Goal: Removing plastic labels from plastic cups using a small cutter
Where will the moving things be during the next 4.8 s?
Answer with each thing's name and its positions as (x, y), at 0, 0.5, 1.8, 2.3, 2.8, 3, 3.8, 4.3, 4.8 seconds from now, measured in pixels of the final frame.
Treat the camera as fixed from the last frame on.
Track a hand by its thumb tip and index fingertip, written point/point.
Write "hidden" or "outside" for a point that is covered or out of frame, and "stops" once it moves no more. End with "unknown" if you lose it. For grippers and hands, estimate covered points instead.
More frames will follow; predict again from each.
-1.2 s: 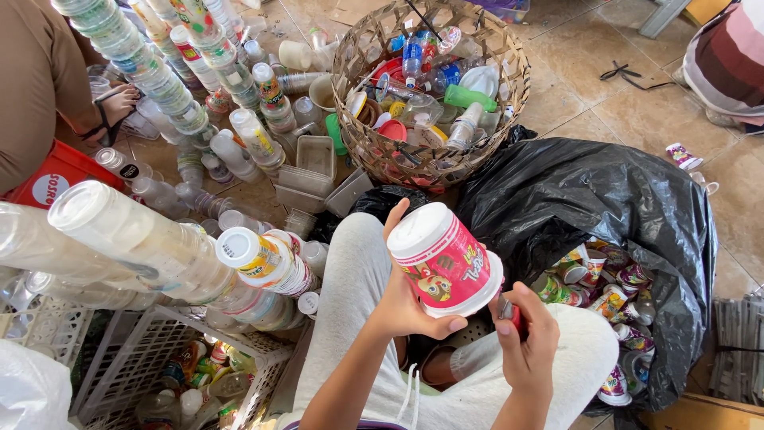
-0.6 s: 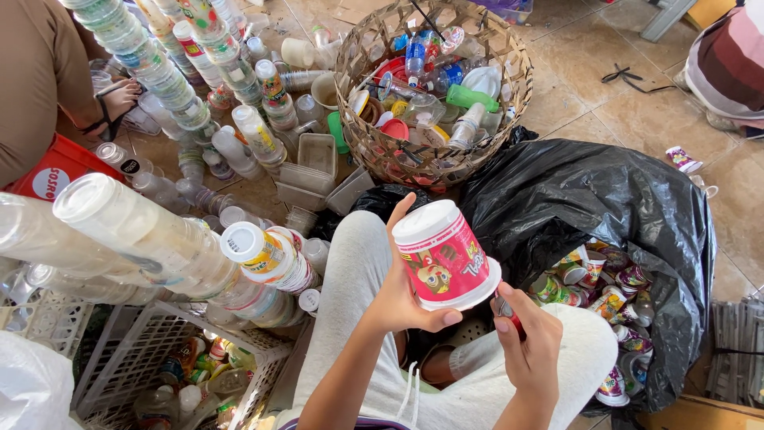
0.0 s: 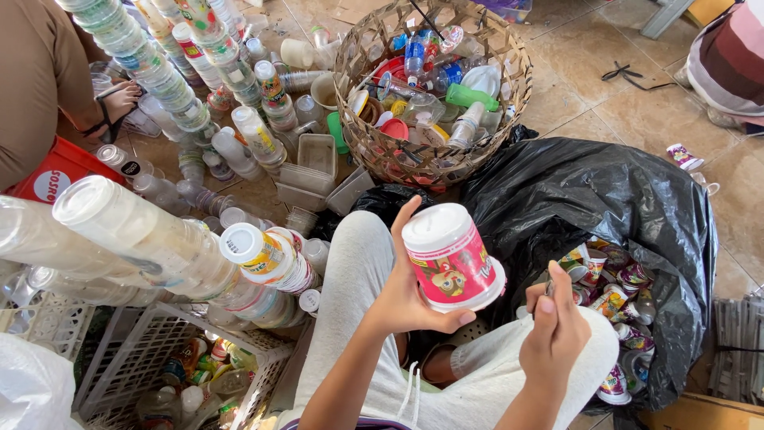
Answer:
pink-labeled white plastic cup: (452, 258) (448, 261) (473, 280) (444, 230) (446, 231) (442, 229) (443, 228) (452, 232) (460, 237)
small red cutter: (549, 293) (506, 309) hidden (536, 283) (523, 266) (515, 258) (523, 260) (530, 280) (534, 288)
left hand: (468, 314)/(414, 200) (472, 316)/(397, 211) (493, 337)/(430, 219) (420, 241)/(455, 224) (439, 242)/(438, 212) (454, 243)/(425, 212) (409, 223)/(448, 214) (436, 246)/(454, 219) (438, 245)/(463, 226)
right hand: (542, 296)/(545, 263) (509, 318)/(535, 270) (541, 292)/(545, 242) (502, 257)/(508, 258) (488, 234)/(495, 232) (491, 226)/(493, 225) (491, 235)/(499, 238) (491, 248)/(505, 243) (508, 254)/(512, 252)

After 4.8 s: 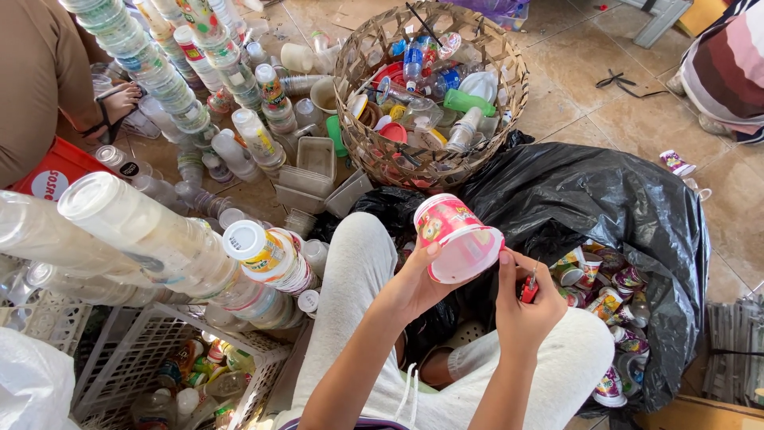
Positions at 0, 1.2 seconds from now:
pink-labeled white plastic cup: (456, 239) (478, 251)
small red cutter: (529, 289) (528, 326)
right hand: (503, 255)/(508, 254) (493, 292)/(501, 287)

